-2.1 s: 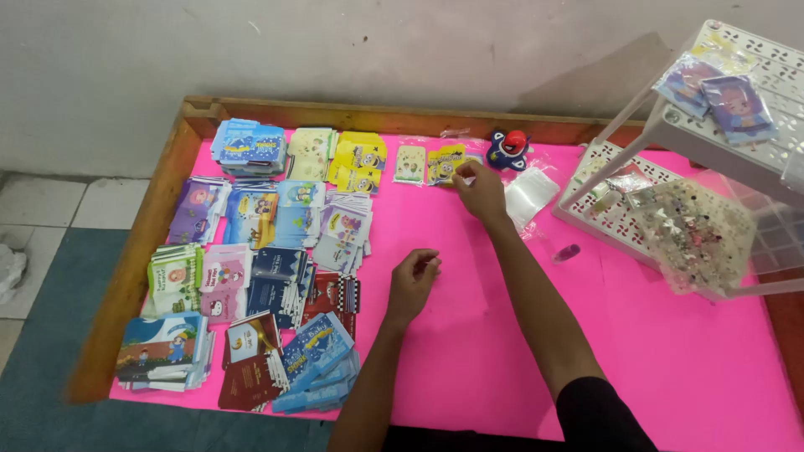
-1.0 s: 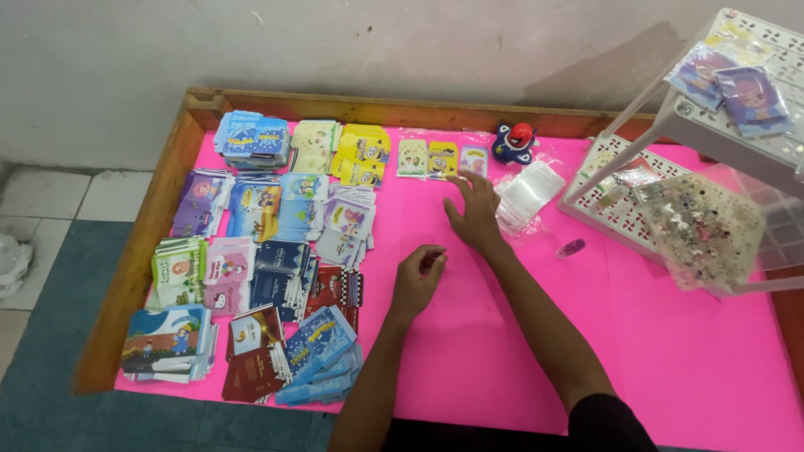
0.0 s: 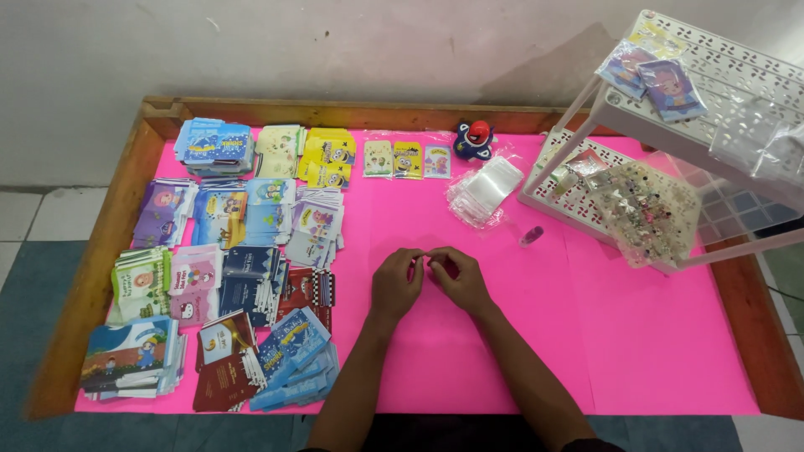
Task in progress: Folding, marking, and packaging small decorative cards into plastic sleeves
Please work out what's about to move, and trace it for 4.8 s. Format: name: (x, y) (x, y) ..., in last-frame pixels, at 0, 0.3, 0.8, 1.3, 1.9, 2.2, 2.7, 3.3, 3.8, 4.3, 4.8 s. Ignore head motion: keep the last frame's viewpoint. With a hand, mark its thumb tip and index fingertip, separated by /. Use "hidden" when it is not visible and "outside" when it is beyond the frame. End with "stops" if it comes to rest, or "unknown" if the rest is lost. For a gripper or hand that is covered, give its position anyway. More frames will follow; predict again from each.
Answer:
lilac cartoon folding card: (314, 234) (314, 234) (318, 226) (328, 221) (426, 245) (437, 266) (418, 238) (421, 242) stops
left hand: (419, 257)/(423, 255) (415, 258)/(418, 253) (338, 240)/(325, 232) (322, 237)/(322, 232) (423, 254)/(423, 251) (414, 257)/(411, 241) (401, 253)/(392, 236) (409, 255)/(406, 246) (415, 273)/(418, 264) (414, 274)/(414, 265) (406, 276)/(411, 266)
right hand: (432, 263)/(426, 254) (430, 266)/(424, 257) (430, 266)/(425, 258) (431, 265)/(426, 257) (451, 252)/(453, 249) (457, 248)/(450, 246) (427, 268)/(430, 265) (427, 273)/(425, 269) (424, 272)/(426, 262) (430, 273)/(429, 260) (444, 276)/(434, 256)

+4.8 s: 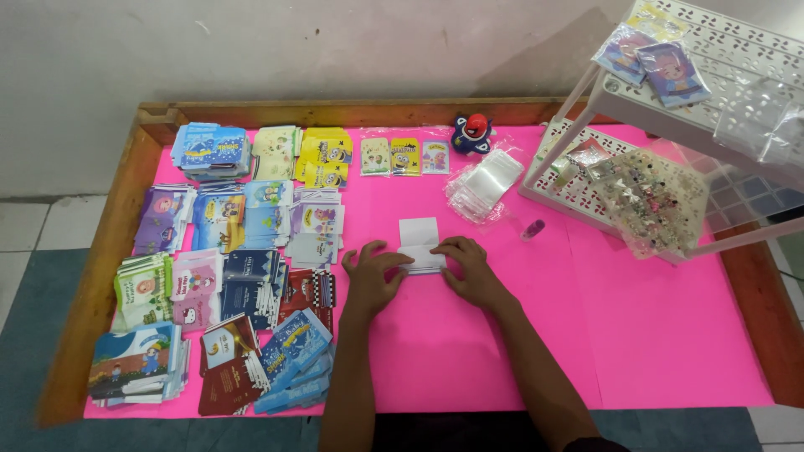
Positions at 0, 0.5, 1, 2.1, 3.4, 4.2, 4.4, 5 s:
left hand: (405, 274)/(410, 264) (422, 278)/(425, 263) (421, 279)/(425, 274) (427, 273)/(422, 274) (425, 272)/(424, 269) (406, 269)/(409, 264) (402, 270)/(408, 265) (410, 270)/(410, 256)
right hand: (444, 273)/(433, 253) (449, 257)/(442, 241) (452, 259)/(445, 243) (436, 270)/(438, 267) (442, 273)/(436, 253) (436, 271)/(436, 257) (438, 273)/(435, 250) (431, 272)/(435, 246)

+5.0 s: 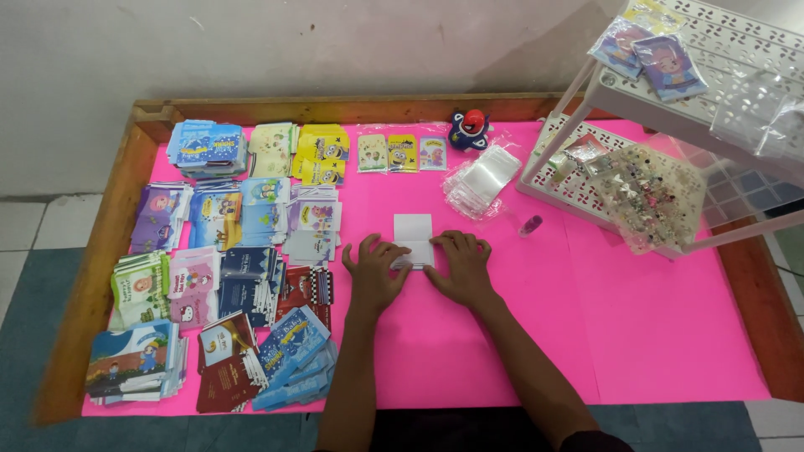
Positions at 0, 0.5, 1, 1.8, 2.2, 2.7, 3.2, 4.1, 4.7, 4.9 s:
small purple glue tape pen: (531, 225) (531, 225) (533, 226) (446, 264) (437, 272) (449, 258) (431, 281) (429, 282) (449, 257) (443, 250)
left hand: (408, 266)/(408, 252) (410, 264)/(408, 256) (406, 245)/(381, 230) (398, 251)/(388, 250) (400, 252)/(394, 247) stops
right hand: (428, 268)/(433, 242) (440, 262)/(435, 243) (522, 232)/(552, 216) (435, 265)/(436, 253) (425, 273)/(426, 262) (437, 258)/(444, 251) (418, 282)/(421, 271) (416, 281)/(420, 272) (436, 257)/(442, 248) (430, 251)/(435, 240)

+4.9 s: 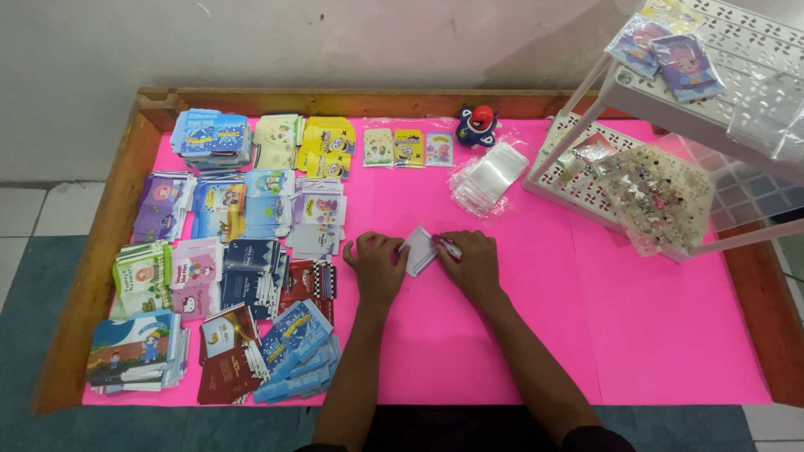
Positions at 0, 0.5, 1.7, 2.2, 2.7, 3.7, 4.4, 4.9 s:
small purple glue tape pen: (448, 247) (442, 237) (440, 240) (512, 218) (527, 224) stops
left hand: (406, 248)/(402, 244) (406, 247)/(401, 244) (406, 249)/(401, 245) (413, 252)/(401, 234) (427, 267)/(429, 250) (424, 264)/(427, 255) (422, 266)/(428, 262) (424, 267)/(428, 264)
right hand: (435, 248)/(440, 237) (431, 239)/(433, 226) (429, 242)/(433, 231) (497, 225)/(510, 209) (514, 227)/(526, 214) (440, 261)/(433, 242) (442, 265)/(439, 238) (439, 261)/(441, 245)

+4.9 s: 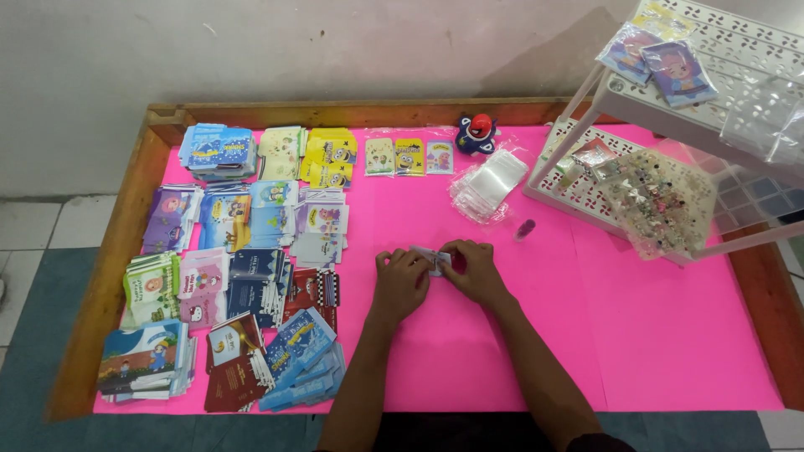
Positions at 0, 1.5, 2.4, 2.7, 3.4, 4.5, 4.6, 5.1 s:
clear plastic sleeve: hidden hidden (465, 204) (432, 242) (422, 240) (425, 248) stops
left hand: (426, 274)/(430, 271) (424, 255)/(426, 256) (421, 258)/(422, 257) (431, 267)/(432, 265) (417, 256)/(414, 234) (419, 257)/(404, 237) (417, 258)/(416, 246) (409, 251)/(419, 248)
right hand: (440, 268)/(442, 252) (454, 234)/(453, 227) (466, 206)/(457, 206) (438, 234)/(426, 228) (447, 248)/(447, 246) (441, 255)/(442, 255) (436, 261)/(441, 262) (447, 254)/(449, 254)

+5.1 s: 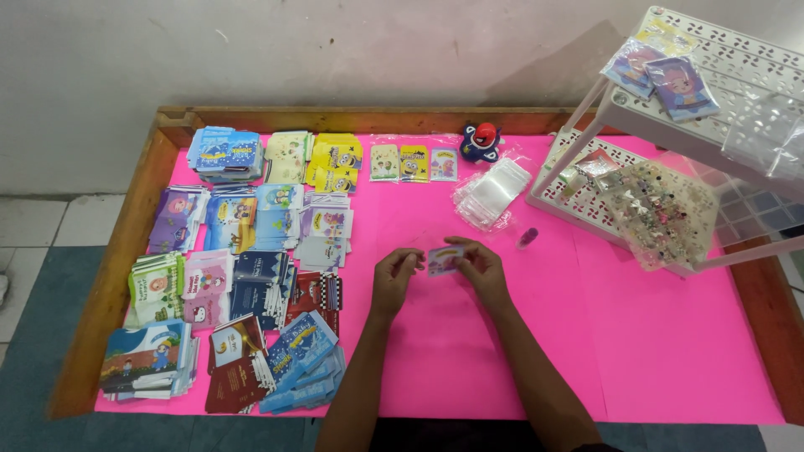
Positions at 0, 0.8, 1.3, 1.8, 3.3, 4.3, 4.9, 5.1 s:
lilac cartoon folding card: (446, 260) (447, 252) (460, 236) (443, 235) (431, 275) (441, 181) (442, 162) (442, 161)
clear plastic sleeve: (426, 256) (428, 258) (427, 267) (430, 267) (431, 272) (440, 179) (442, 159) (442, 158)
left hand: (413, 256)/(423, 253) (425, 259)/(428, 253) (425, 260)/(425, 256) (426, 260)/(427, 255) (429, 263)/(426, 250) (414, 254)/(416, 245) stops
right hand: (451, 260)/(453, 260) (453, 253)/(456, 254) (467, 239)/(469, 238) (451, 239)/(452, 237) (437, 261)/(436, 251) (453, 184)/(457, 181) (440, 180)/(444, 169) (443, 184)/(444, 168)

